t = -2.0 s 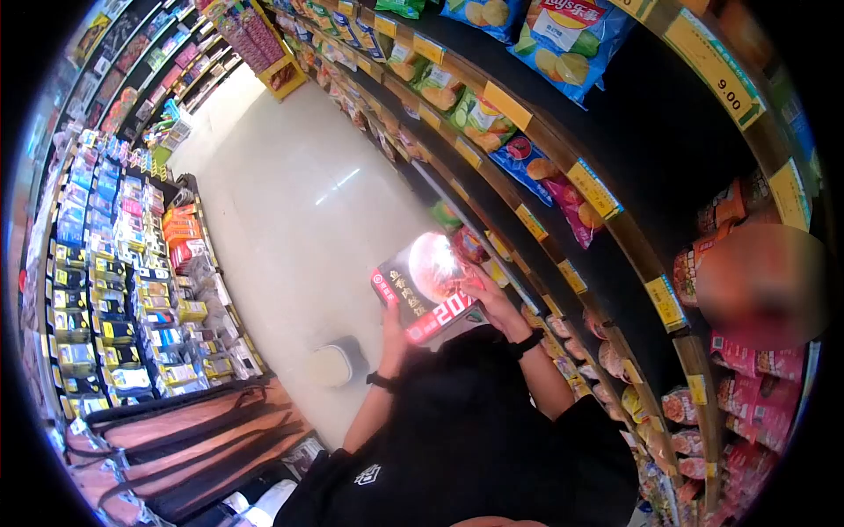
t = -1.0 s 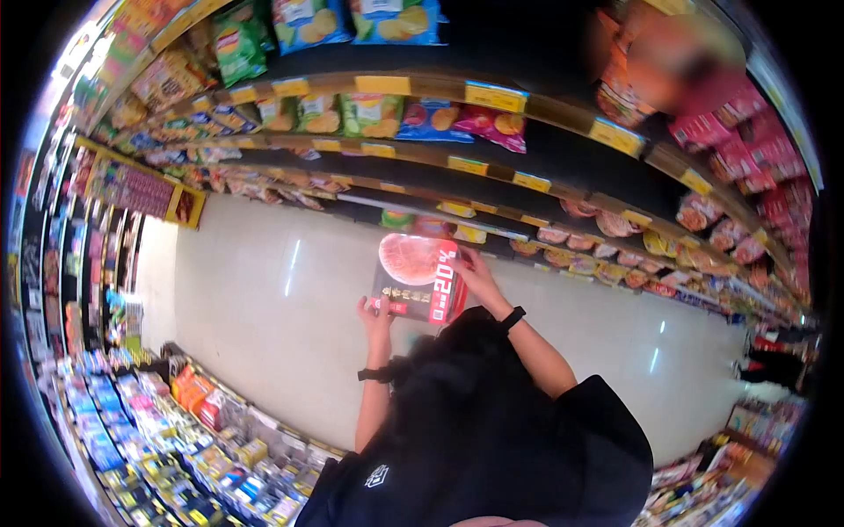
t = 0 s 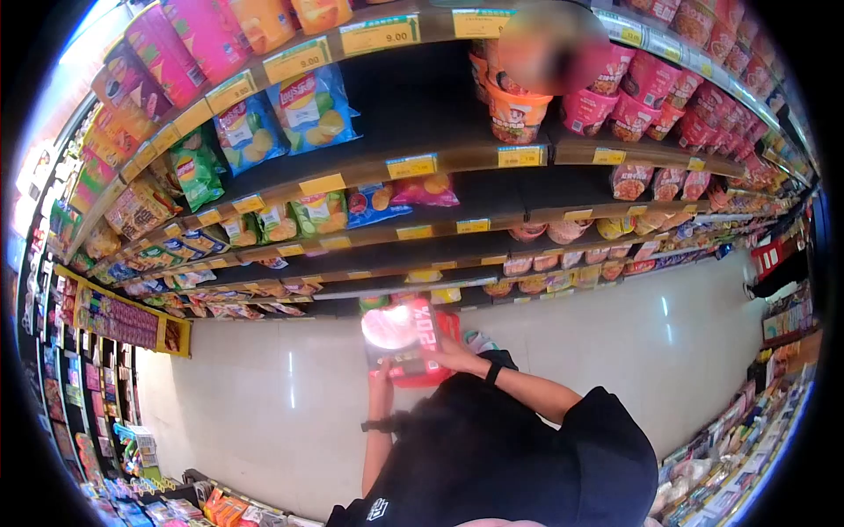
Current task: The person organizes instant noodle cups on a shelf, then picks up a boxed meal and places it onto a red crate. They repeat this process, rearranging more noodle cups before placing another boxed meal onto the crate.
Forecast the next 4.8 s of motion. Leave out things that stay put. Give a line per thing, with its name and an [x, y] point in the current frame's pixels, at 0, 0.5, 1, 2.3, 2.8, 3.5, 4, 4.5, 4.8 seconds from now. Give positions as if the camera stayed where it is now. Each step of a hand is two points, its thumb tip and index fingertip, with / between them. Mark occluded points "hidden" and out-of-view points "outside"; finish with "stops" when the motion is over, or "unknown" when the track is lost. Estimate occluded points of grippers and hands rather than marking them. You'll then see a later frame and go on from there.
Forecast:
black and red boxed meal (shredded pork rice): [400, 337] [406, 344] [408, 346] [551, 236] [583, 222] hidden hidden hidden hidden
left hand: [386, 360]/[393, 356] [387, 366]/[396, 361] [396, 369]/[394, 359] [541, 249]/[509, 236] [569, 219]/[545, 203] [537, 187]/[528, 180] [526, 182]/[506, 170] [568, 224]/[539, 191] [567, 216]/[539, 193]
right hand: [421, 356]/[419, 328] [429, 357]/[425, 345] [430, 355]/[432, 340] [577, 236]/[569, 218] [596, 217]/[587, 207] [580, 184]/[581, 174] [573, 191]/[572, 185] stops

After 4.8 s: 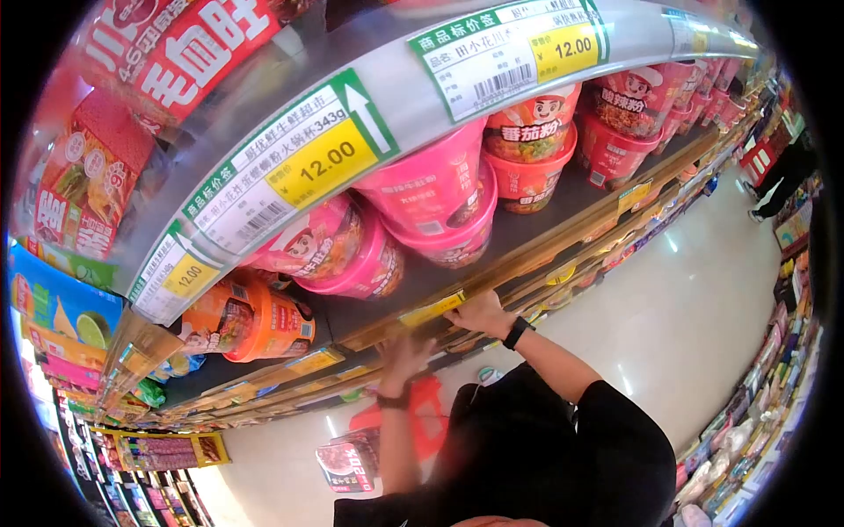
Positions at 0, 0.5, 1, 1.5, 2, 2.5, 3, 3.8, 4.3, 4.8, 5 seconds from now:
left hand: [440, 345]/[407, 318] [425, 344]/[400, 317] [421, 343]/[396, 315] [412, 335]/[391, 315] [407, 331]/[388, 312] [403, 328]/[386, 313] [401, 326]/[385, 313] [403, 323]/[389, 315] [408, 325]/[390, 312] [401, 326]/[387, 315] [399, 327]/[385, 317]
right hand: [446, 312]/[450, 293] [445, 315]/[452, 289] [445, 315]/[448, 285] [446, 313]/[448, 286] [448, 359]/[434, 332] [445, 358]/[431, 329] stops

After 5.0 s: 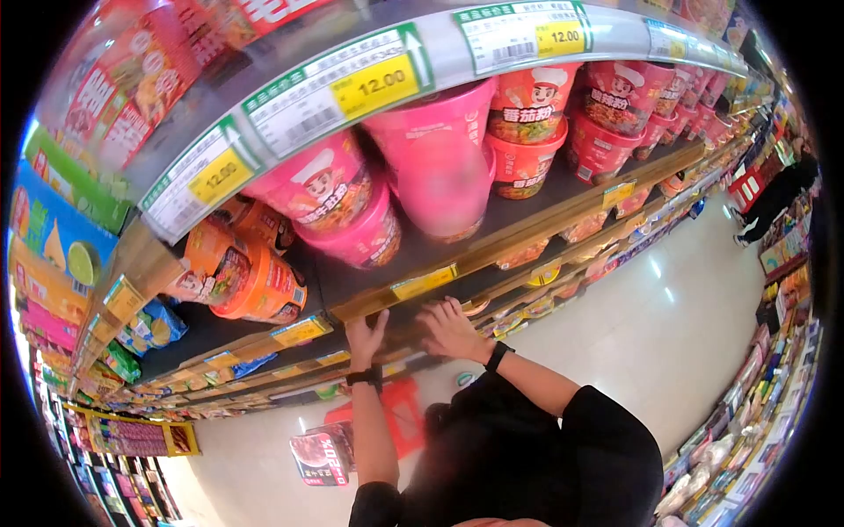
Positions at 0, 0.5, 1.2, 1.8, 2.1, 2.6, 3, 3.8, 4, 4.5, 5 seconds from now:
black and red boxed meal (spicy chicken): [318, 458] [318, 458] [318, 458] [318, 461] [319, 465] [341, 449] [383, 401] [418, 311] [430, 299] [429, 294] [422, 296]
left hand: [386, 311]/[373, 300] [386, 366]/[375, 354] [348, 475]/[346, 478] [349, 477]/[341, 475] [350, 473]/[339, 467] [369, 473]/[354, 463] [392, 440]/[372, 419] [409, 344]/[389, 321] [412, 320]/[391, 304] [414, 308]/[397, 297] [410, 306]/[395, 296]
right hand: [427, 342]/[422, 314] [421, 341]/[416, 315] [363, 426]/[350, 419] [327, 440]/[318, 430] [321, 453]/[311, 438] [364, 449]/[360, 429] [422, 411]/[431, 388] [453, 325]/[469, 298] [453, 296]/[467, 271] [449, 287]/[459, 273] [450, 285]/[457, 275]

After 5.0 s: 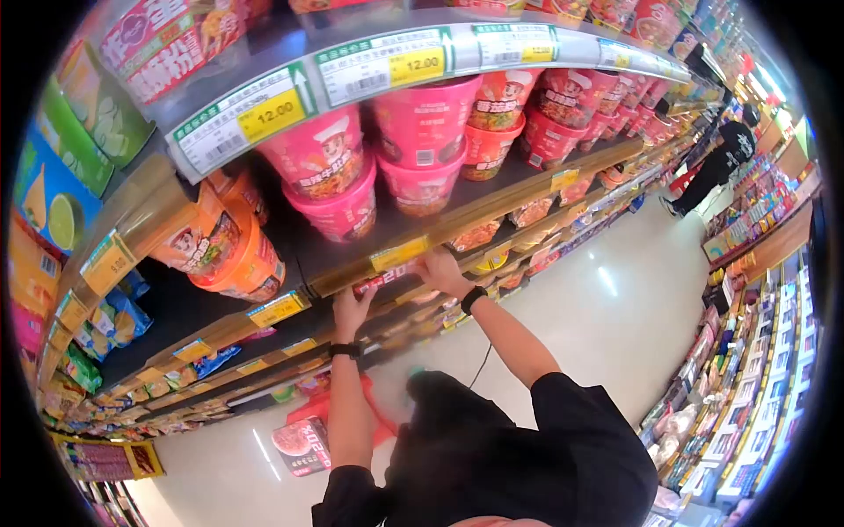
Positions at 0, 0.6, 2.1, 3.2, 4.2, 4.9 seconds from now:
black and red boxed meal (spicy chicken): [385, 278] [388, 275] [389, 274] [388, 277] hidden [369, 285]
left hand: [374, 288]/[358, 280] [373, 287]/[356, 282] [376, 289]/[359, 281] [370, 287]/[362, 277] [373, 290]/[360, 288] [307, 461]/[291, 470]
right hand: [411, 267]/[417, 258] [410, 269]/[423, 249] [412, 266]/[420, 250] [412, 268]/[421, 260] [409, 274]/[410, 260] [337, 417]/[324, 412]

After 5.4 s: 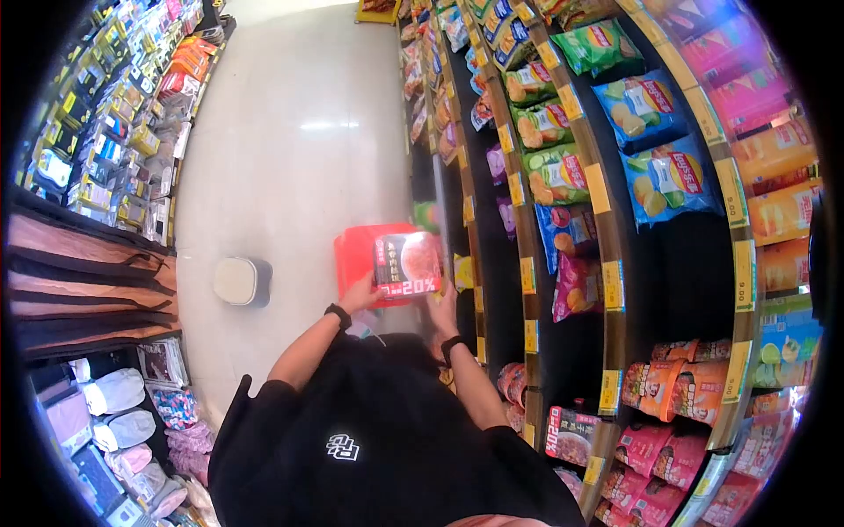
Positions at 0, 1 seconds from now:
black and red boxed meal (shredded pork rice): [406, 265] [514, 322]
left hand: [386, 291]/[380, 271] [489, 328]/[502, 308]
right hand: [426, 292]/[445, 274] [507, 363]/[525, 365]

